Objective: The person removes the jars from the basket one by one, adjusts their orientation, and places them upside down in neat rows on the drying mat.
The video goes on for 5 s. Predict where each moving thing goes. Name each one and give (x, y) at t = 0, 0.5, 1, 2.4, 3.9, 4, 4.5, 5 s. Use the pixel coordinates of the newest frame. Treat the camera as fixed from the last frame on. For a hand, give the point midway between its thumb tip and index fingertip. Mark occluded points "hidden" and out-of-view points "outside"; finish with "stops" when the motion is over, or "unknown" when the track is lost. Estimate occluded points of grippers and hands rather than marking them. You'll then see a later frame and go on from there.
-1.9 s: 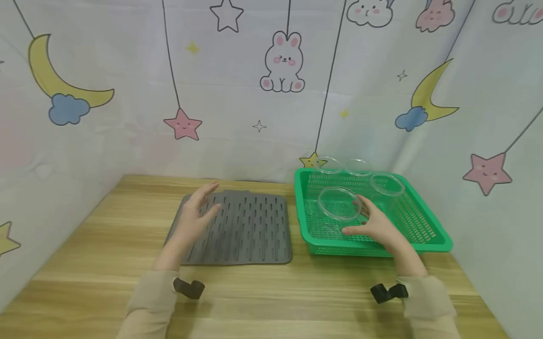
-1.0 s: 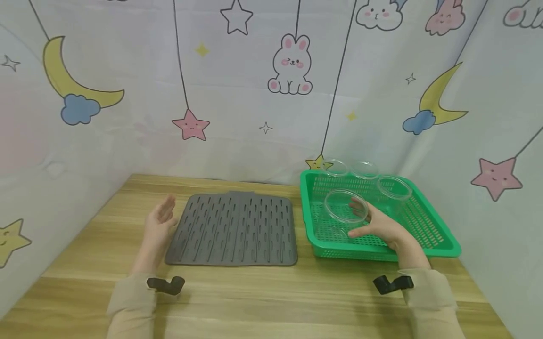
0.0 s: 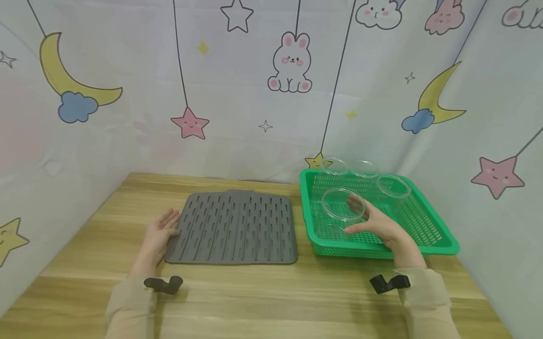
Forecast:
wide clear plastic jar: (341, 218) (345, 210) (348, 196) (280, 164) (235, 207) (235, 207) (228, 201) (221, 195)
left hand: (173, 218) (172, 219) (171, 219) (174, 206) (201, 204) (202, 204) (198, 202) (191, 196)
right hand: (341, 211) (347, 201) (351, 182) (274, 162) (210, 209) (210, 210) (220, 198) (262, 184)

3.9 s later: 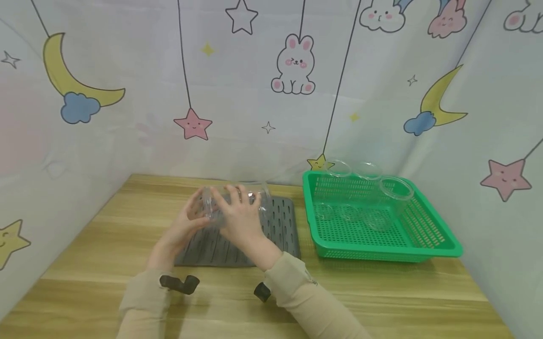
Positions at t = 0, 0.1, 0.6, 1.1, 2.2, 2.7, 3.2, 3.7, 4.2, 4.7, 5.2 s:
wide clear plastic jar: (238, 205) (238, 206) (230, 200) (223, 194) (232, 193) (235, 195) (236, 192) (230, 186) (229, 183) (217, 191) (210, 195)
left hand: (204, 202) (204, 202) (201, 200) (194, 194) (203, 192) (207, 195) (189, 190) (172, 201) (172, 215) (174, 221) (174, 222)
right hand: (213, 207) (213, 208) (223, 196) (264, 183) (258, 190) (260, 192) (259, 186) (256, 176) (241, 172) (224, 177) (214, 181)

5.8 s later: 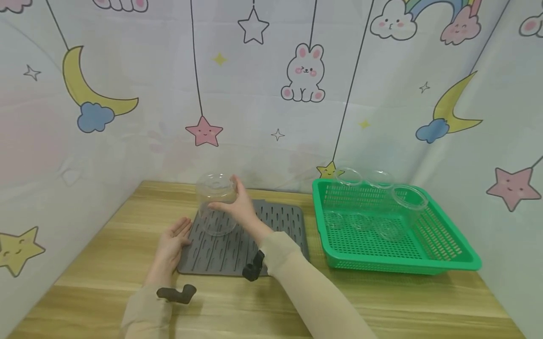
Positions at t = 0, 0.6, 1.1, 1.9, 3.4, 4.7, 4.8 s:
right hand: (220, 188) (219, 187) (223, 185) (252, 172) (415, 187) (401, 205) (399, 204)

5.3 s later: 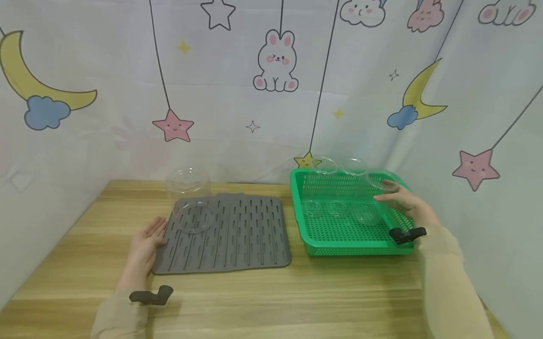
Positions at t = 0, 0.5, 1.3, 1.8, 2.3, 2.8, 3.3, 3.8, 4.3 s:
tall clear plastic jar: (374, 198) (383, 190) (393, 171) (382, 160) (348, 155) (306, 165) (279, 188) (258, 208) (256, 212)
left hand: (160, 228) (160, 228) (155, 221) (148, 201) (153, 188) (189, 186) (206, 192) (217, 197) (225, 205)
right hand: (373, 189) (381, 178) (388, 156) (374, 148) (343, 146) (294, 161) (257, 185) (235, 206) (232, 213)

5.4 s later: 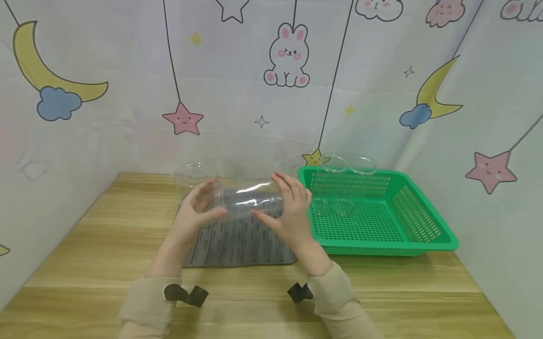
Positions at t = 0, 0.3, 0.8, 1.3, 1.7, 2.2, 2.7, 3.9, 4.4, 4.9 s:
tall clear plastic jar: (252, 199) (248, 195) (246, 188) (254, 191) (257, 193) (260, 193) (263, 192) (260, 180) (251, 180) (250, 187)
left hand: (218, 194) (214, 191) (211, 187) (219, 190) (221, 191) (224, 192) (226, 193) (164, 193) (160, 209) (165, 217)
right hand: (256, 193) (281, 178) (295, 181) (289, 184) (285, 184) (283, 185) (286, 183) (279, 168) (265, 166) (253, 173)

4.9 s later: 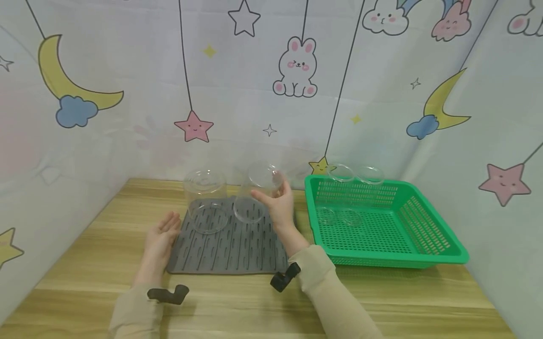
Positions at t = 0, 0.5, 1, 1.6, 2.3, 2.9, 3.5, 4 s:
tall clear plastic jar: (257, 193) (250, 199) (248, 202) stops
right hand: (261, 179) (252, 185) (249, 187) (247, 187) (247, 186) (249, 186) (259, 179) (293, 172)

